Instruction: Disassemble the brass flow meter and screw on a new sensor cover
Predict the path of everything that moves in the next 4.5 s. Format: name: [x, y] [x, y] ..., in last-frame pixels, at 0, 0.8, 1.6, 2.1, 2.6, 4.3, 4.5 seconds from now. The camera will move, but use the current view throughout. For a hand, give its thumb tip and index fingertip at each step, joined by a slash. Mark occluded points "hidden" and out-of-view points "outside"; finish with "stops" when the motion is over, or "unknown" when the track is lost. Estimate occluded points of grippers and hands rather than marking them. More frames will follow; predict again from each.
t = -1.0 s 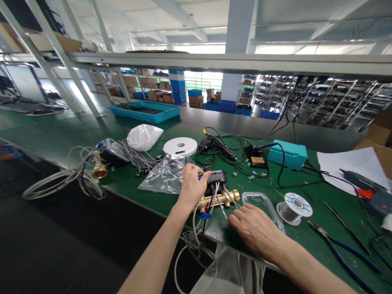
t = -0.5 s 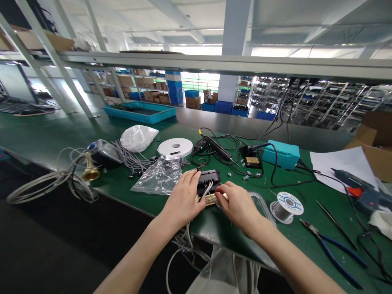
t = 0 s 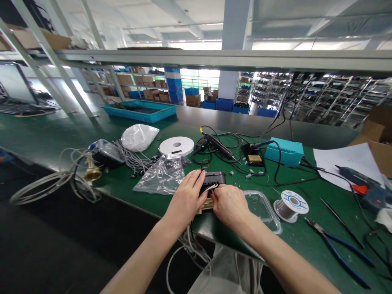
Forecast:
brass flow meter body: [207, 204] [206, 194] [184, 218] outside [377, 292] outside outside
black meter housing with cables: [213, 180] [201, 175] [188, 181] [250, 206] [353, 234] outside outside
clear plastic lid: [262, 211] [262, 211] [262, 211] [262, 211] [262, 211] [259, 207] [250, 195]
green circuit board: hidden hidden hidden hidden [294, 205] [344, 231] [325, 241]
left hand: [204, 190]/[206, 173] [193, 177]/[189, 167] [191, 201]/[187, 174] unknown
right hand: [214, 195]/[215, 200] [242, 232]/[237, 234] [282, 243]/[279, 246] [271, 275]/[268, 246] [356, 281]/[344, 264] outside outside

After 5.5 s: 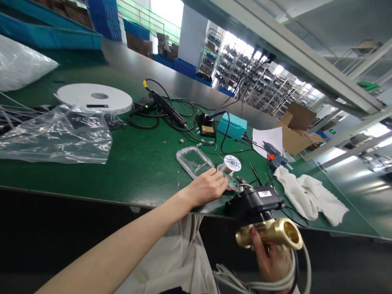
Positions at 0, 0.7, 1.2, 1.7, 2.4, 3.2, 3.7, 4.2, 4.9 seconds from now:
brass flow meter body: hidden [320, 252] [364, 272] [326, 281] [316, 245] [312, 243] [303, 228] [297, 212] [333, 206]
black meter housing with cables: hidden [307, 209] [354, 236] [323, 251] [309, 219] [308, 203] [313, 200] [324, 197] [302, 201]
black oblong sensor cover: hidden hidden hidden hidden hidden [297, 231] [299, 213] [295, 197] [317, 191]
green circuit board: [232, 185] [261, 184] [284, 189] [301, 192] [298, 191] [298, 179] [326, 182] [350, 185] [348, 184]
left hand: [224, 183]/[227, 181] [247, 186]/[245, 186] [300, 196]/[296, 200] [283, 203]/[282, 201] [283, 194]/[278, 197] [278, 195]/[276, 197] [301, 203]/[299, 204] [301, 205]/[297, 200] [326, 199]/[309, 182]

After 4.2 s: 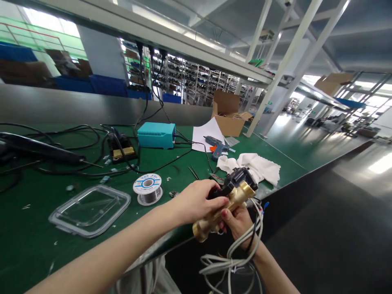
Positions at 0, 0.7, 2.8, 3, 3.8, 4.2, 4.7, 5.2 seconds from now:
brass flow meter body: [224, 210] [194, 223] outside outside outside outside outside outside
black meter housing with cables: [241, 180] [239, 186] [128, 237] hidden hidden hidden [23, 263] [23, 263]
black oblong sensor cover: [219, 194] [173, 211] outside outside outside outside outside outside
black electric screwdriver: [42, 150] [42, 150] [42, 150] [42, 150] [26, 155] outside outside outside
green circuit board: [217, 178] [212, 179] [119, 210] hidden hidden hidden hidden hidden
left hand: [224, 201]/[222, 196] [175, 224]/[173, 198] outside outside outside outside outside outside
right hand: [222, 211]/[222, 211] [255, 190]/[249, 177] [155, 242]/[134, 210] unknown

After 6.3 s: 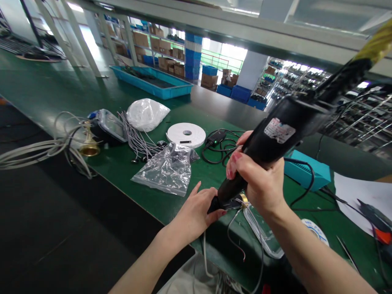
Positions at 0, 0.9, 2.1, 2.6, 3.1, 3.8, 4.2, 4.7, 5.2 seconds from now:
brass flow meter body: [230, 204] [227, 207] [226, 205] [224, 204] [224, 204] [215, 209] [218, 208] [218, 201] [219, 204]
black oblong sensor cover: [222, 203] [226, 204] [225, 202] [224, 202] [224, 200] [220, 203] [237, 194] [296, 171] outside
black electric screwdriver: [269, 147] [313, 143] [297, 148] [262, 122] [233, 144] stops
left hand: [225, 212]/[222, 200] [224, 214]/[223, 196] [220, 212]/[221, 199] [218, 213]/[221, 199] [215, 215]/[220, 197] [210, 211]/[213, 193] [211, 209]/[213, 205] [207, 206]/[208, 204] [208, 207]/[208, 204]
right hand: [232, 156]/[240, 145] [270, 147]/[277, 134] [267, 149]/[271, 142] [251, 106]/[255, 114] [227, 134]/[229, 137] [226, 218]/[222, 202] [238, 214]/[234, 196] [286, 196]/[276, 177] [383, 202]/[353, 180]

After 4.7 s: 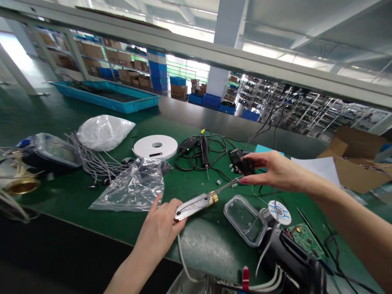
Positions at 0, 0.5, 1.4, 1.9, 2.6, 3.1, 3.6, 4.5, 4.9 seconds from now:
brass flow meter body: [193, 207] [194, 210] [194, 215] stops
black oblong sensor cover: [242, 163] [297, 155] [189, 176] [184, 185] stops
black electric screwdriver: [205, 150] [205, 150] [205, 150] [199, 149] [223, 120] [204, 144] [191, 153] [186, 155] [226, 145]
left hand: [182, 215]/[183, 213] [183, 215]/[183, 213] [179, 224]/[184, 221] [175, 228]/[183, 222] [182, 227]/[183, 219] [189, 226]/[181, 219] [190, 226]/[180, 219] [177, 215]/[180, 218] [178, 213]/[180, 218]
right hand: [240, 185]/[235, 171] [297, 172]/[283, 161] [193, 188]/[193, 173] [194, 153]/[200, 149] [217, 119]/[219, 119] [191, 150]/[194, 143] [175, 165]/[179, 151] [170, 164]/[177, 152] [201, 153]/[205, 139]

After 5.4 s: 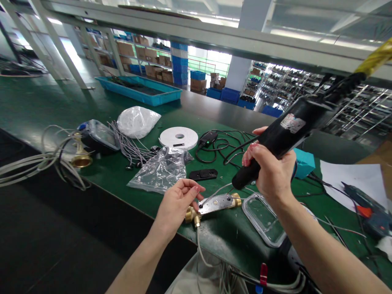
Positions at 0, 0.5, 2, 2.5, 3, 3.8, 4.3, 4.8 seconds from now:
brass flow meter body: [215, 204] [222, 202] [221, 204] [216, 206] [220, 203] [226, 206] [224, 207] [216, 206]
black electric screwdriver: [282, 139] [271, 144] [287, 145] [308, 152] [294, 156] [298, 159] [310, 158] [346, 145]
left hand: [200, 187]/[198, 188] [230, 206]/[220, 200] [226, 193]/[229, 195] [214, 170]/[210, 176] [227, 208]/[221, 200] [231, 208]/[229, 207] [233, 204]/[231, 205] [206, 174]/[206, 180]
right hand: [250, 147]/[255, 135] [244, 149]/[249, 138] [256, 146]/[261, 138] [267, 156]/[272, 144] [257, 161]/[263, 150] [260, 161]/[266, 155] [267, 159]/[271, 150] [289, 153]/[293, 142]

